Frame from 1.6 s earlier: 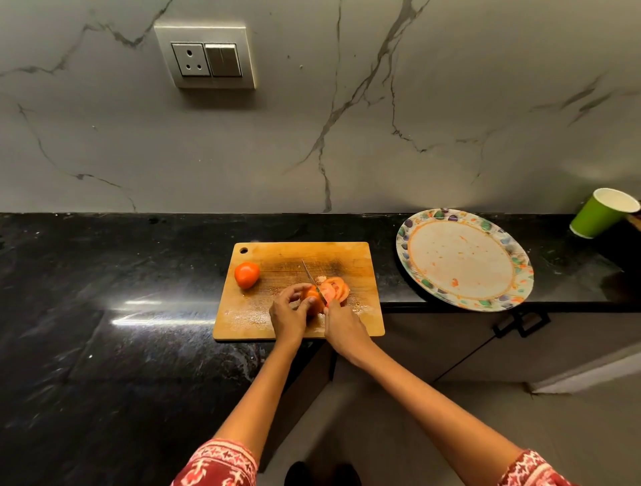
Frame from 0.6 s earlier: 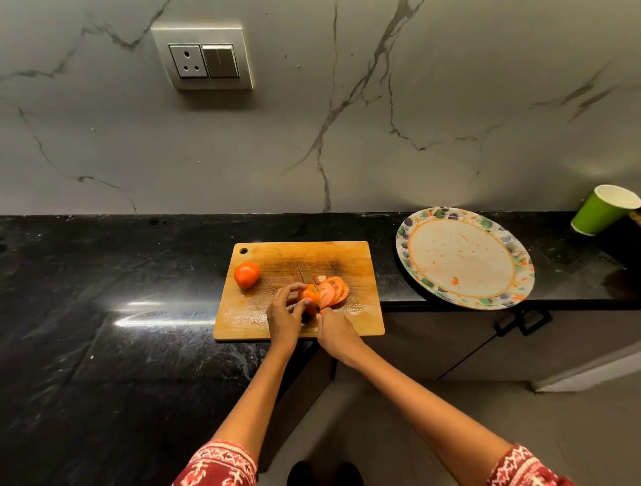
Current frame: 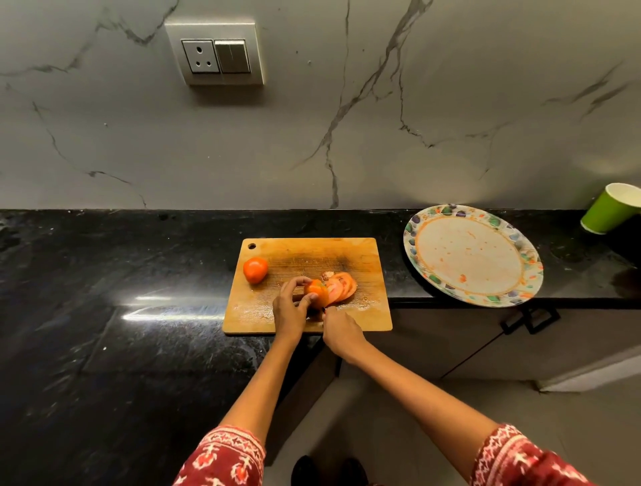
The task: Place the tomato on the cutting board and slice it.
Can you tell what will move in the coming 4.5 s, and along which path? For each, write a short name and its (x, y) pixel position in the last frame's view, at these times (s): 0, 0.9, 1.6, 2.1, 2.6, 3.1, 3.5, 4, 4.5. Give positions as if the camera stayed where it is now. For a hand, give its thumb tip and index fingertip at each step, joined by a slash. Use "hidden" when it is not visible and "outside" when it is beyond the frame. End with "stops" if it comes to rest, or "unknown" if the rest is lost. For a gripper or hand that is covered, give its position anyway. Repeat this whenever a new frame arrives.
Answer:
small knife with red handle: (317, 302) (323, 310) (332, 291) (335, 274) (313, 297) (316, 295) (318, 294) (311, 294) (317, 295)
partly sliced tomato: (316, 294) (309, 303) (303, 304) (302, 288) (302, 297) (302, 303) (298, 302) (301, 298) (308, 296)
left hand: (313, 294)/(311, 282) (325, 317)/(312, 295) (316, 317)/(302, 283) (313, 301)/(307, 277) (314, 315)/(299, 285) (315, 314)/(307, 298) (309, 320)/(298, 275) (312, 312)/(298, 284) (315, 306)/(306, 281)
right hand: (326, 319)/(326, 316) (339, 334)/(338, 331) (342, 316)/(342, 323) (341, 299)/(338, 310) (323, 319)/(323, 327) (324, 319)/(324, 328) (327, 317)/(326, 324) (319, 315)/(318, 323) (324, 317)/(324, 324)

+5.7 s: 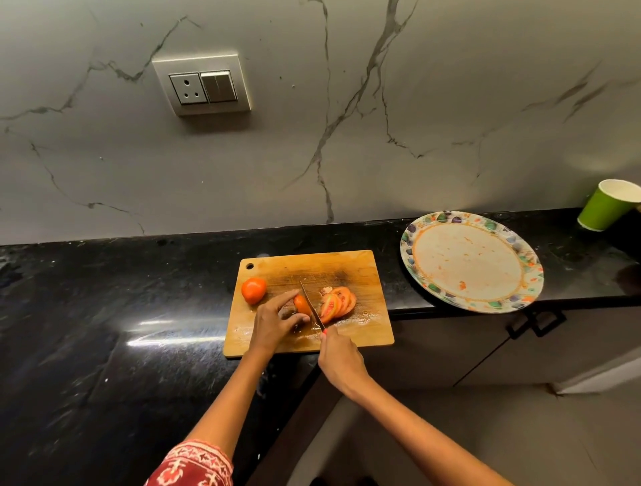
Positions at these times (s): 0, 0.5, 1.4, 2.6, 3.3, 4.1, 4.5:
right hand: (322, 332)/(324, 335) (325, 331)/(324, 322) (321, 323)/(321, 318) (325, 332)/(323, 324) (321, 329)/(323, 327) (326, 335)/(323, 326) (330, 337)/(327, 331)

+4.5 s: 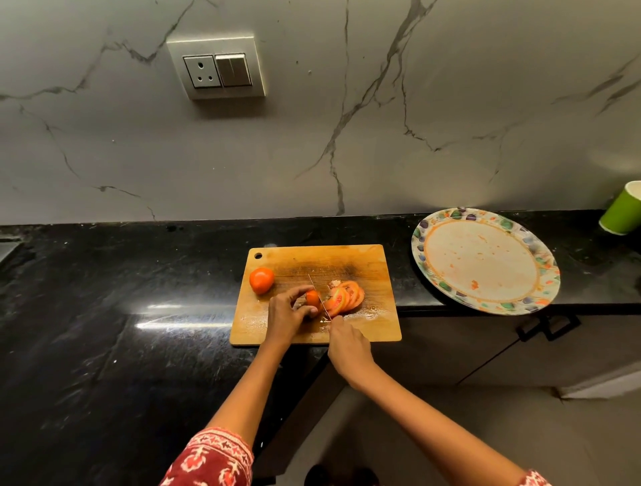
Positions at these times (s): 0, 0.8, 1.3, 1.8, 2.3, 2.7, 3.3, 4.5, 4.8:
small knife with red handle: (322, 301) (336, 314) (324, 296) (325, 296) (324, 296) (323, 297) (323, 303) (323, 295) (322, 293)
right hand: (337, 331)/(334, 324) (347, 337)/(348, 337) (334, 317)/(337, 319) (335, 321)/(337, 318) (335, 319)/(337, 315) (333, 316)/(335, 311) (330, 314)/(330, 313) stops

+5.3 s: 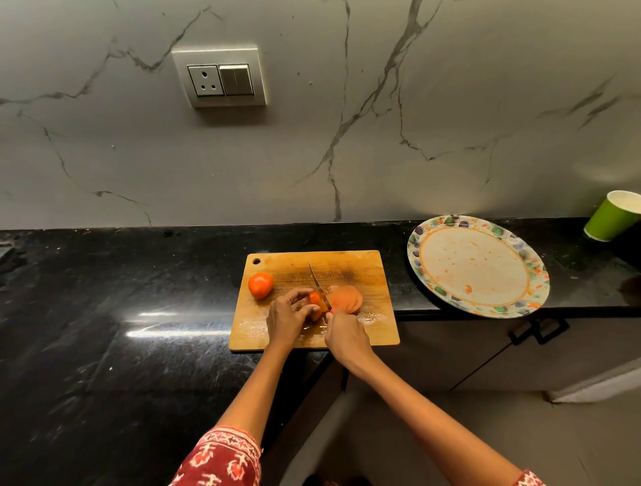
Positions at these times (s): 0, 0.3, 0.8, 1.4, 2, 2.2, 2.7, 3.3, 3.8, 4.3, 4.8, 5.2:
small knife with red handle: (320, 291) (321, 298) (320, 298) (320, 296) (318, 292) (321, 298) (319, 297) (316, 301) (331, 332) (323, 319) (323, 299) (320, 300)
right hand: (329, 311)/(331, 317) (331, 322)/(334, 320) (329, 316)/(332, 319) (330, 319)/(333, 318) (325, 312)/(327, 314) (329, 321)/(333, 321) (328, 318)/(331, 319) (328, 322)/(332, 322) (343, 347)/(345, 346) (336, 338)/(335, 337) (332, 319)/(334, 326) (330, 319)/(333, 326)

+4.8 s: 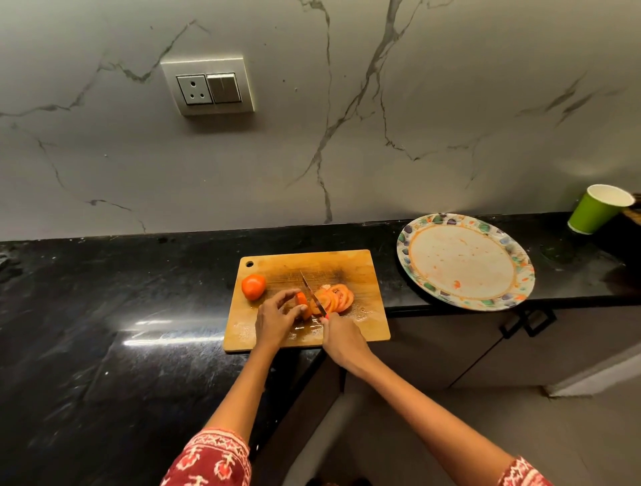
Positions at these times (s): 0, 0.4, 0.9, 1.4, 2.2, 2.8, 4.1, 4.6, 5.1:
small knife with red handle: (314, 298) (312, 299) (310, 297) (303, 288) (309, 292) (309, 292) (307, 297) (308, 304) (309, 310)
right hand: (323, 317)/(325, 324) (321, 316)/(325, 324) (319, 314)/(322, 322) (312, 310)/(315, 312) (321, 321)/(320, 310) (318, 320)/(319, 317) (318, 321)/(319, 322) (322, 330)/(320, 324) (321, 335)/(319, 327)

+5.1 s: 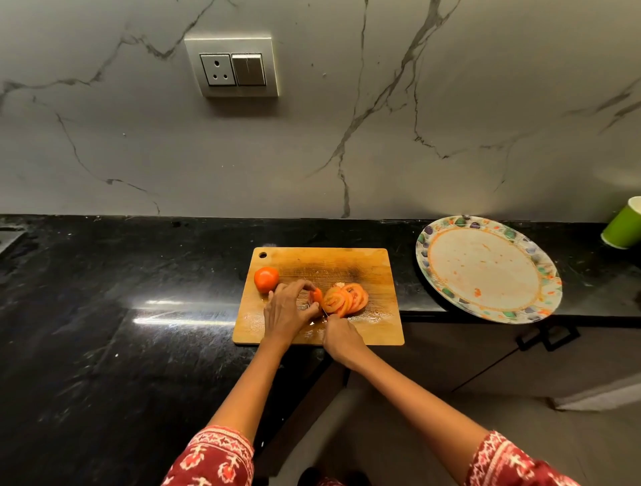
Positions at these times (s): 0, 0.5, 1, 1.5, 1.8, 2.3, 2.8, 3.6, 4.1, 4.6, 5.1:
small knife with red handle: (322, 308) (325, 321) (321, 308) (329, 325) (323, 308) (335, 296) (330, 286) (333, 291) (330, 292) (317, 292) (310, 290)
partly sliced tomato: (316, 298) (312, 299) (309, 298) (306, 299) (300, 307) (301, 309) (298, 295) (294, 292) (298, 308) (304, 298) (304, 297)
left hand: (317, 304)/(314, 291) (314, 306)/(310, 292) (315, 309)/(310, 292) (314, 307)/(306, 290) (307, 317)/(295, 291) (310, 319)/(301, 292) (308, 305)/(298, 284) (307, 307)/(292, 274) (303, 317)/(292, 293) (312, 310)/(304, 286) (305, 301)/(305, 282)
right hand: (332, 334)/(331, 325) (337, 343)/(339, 332) (336, 334)/(333, 330) (349, 346)/(346, 341) (340, 337)/(337, 334) (344, 316)/(342, 328) (337, 311)/(335, 325) (339, 317)/(335, 328) (335, 318)/(331, 331) (324, 316)/(322, 327) (316, 314)/(316, 322)

